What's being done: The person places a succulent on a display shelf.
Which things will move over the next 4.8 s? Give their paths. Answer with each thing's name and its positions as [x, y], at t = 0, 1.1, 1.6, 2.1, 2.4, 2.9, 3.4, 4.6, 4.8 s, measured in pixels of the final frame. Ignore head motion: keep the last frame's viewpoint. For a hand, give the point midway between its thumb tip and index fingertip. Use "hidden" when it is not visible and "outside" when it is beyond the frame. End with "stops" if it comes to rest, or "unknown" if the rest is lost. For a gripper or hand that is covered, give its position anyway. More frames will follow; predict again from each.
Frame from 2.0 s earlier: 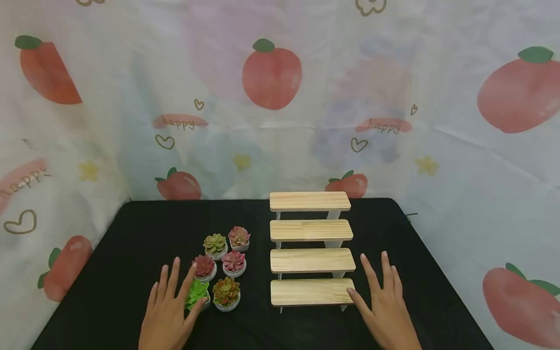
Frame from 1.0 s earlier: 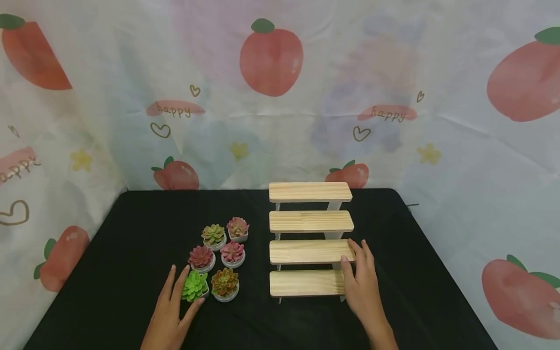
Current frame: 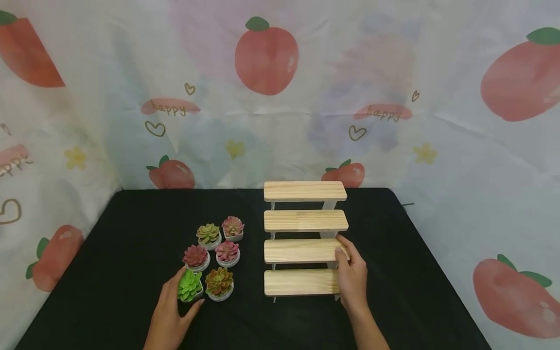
bright green succulent in square white pot: [190, 286] [189, 289] [184, 289] [178, 287] [180, 286] [180, 285] [184, 284] [188, 270] [191, 266]
left hand: [205, 283] [203, 285] [200, 285] [196, 283] [197, 281] [199, 281] [201, 279] [204, 266] [205, 262]

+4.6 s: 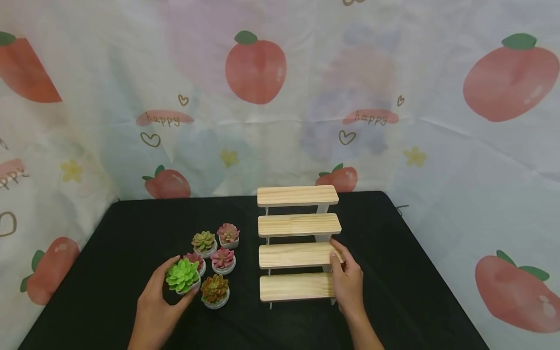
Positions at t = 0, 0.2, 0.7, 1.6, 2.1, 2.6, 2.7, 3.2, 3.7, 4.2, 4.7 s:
bright green succulent in square white pot: [184, 276] [186, 272] [184, 264] [187, 250] [198, 238] [205, 229] [208, 225] [223, 215] [236, 206] [249, 201] [257, 191]
left hand: [200, 272] [200, 268] [198, 260] [200, 249] [207, 238] [216, 229] [219, 226] [233, 216] [246, 207] [260, 202] [267, 191]

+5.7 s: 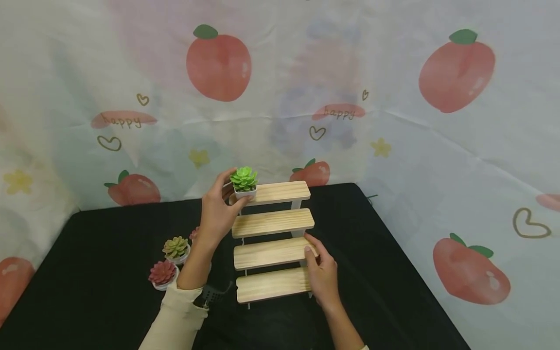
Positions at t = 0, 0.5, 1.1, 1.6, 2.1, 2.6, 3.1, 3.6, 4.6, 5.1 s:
left hand: [255, 183] [254, 183] [254, 183] [255, 182] [250, 182] [239, 190] [231, 206] [222, 227] [206, 258] [203, 268]

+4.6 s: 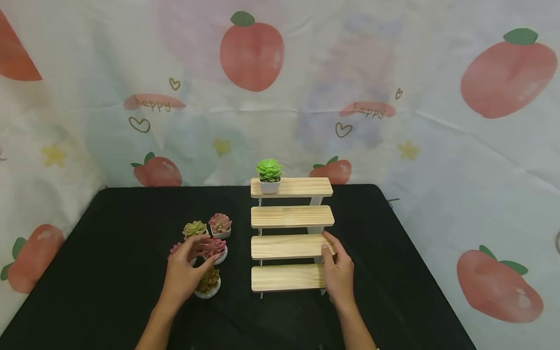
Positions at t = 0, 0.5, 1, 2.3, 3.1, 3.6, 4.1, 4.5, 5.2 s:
left hand: [224, 247] [220, 256] [221, 262] [230, 274] [226, 279] [224, 280] [223, 278] [224, 276] [226, 271]

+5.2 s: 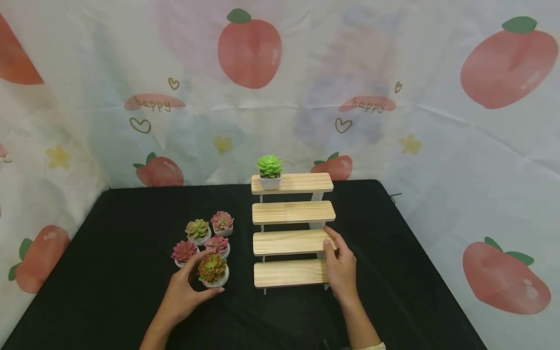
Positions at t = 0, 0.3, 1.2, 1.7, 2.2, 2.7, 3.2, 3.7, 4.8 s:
olive-brown succulent in round white pot: [213, 270] [214, 266] [233, 248] [248, 235] [260, 225] [280, 215] [292, 207] [298, 204] [312, 188]
left hand: [229, 268] [229, 266] [247, 248] [261, 235] [273, 226] [291, 215] [304, 207] [310, 205] [324, 189]

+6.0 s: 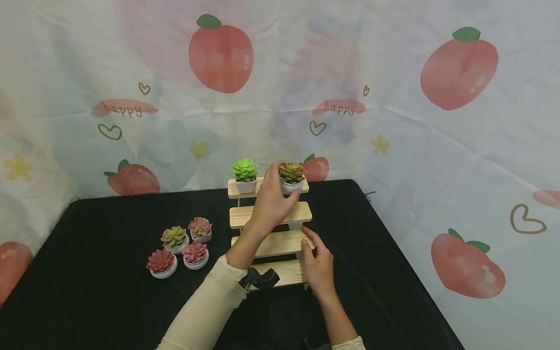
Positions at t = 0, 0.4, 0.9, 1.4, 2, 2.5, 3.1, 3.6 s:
left hand: [302, 175] [302, 173] [302, 173] [301, 173] [297, 177] [297, 182] stops

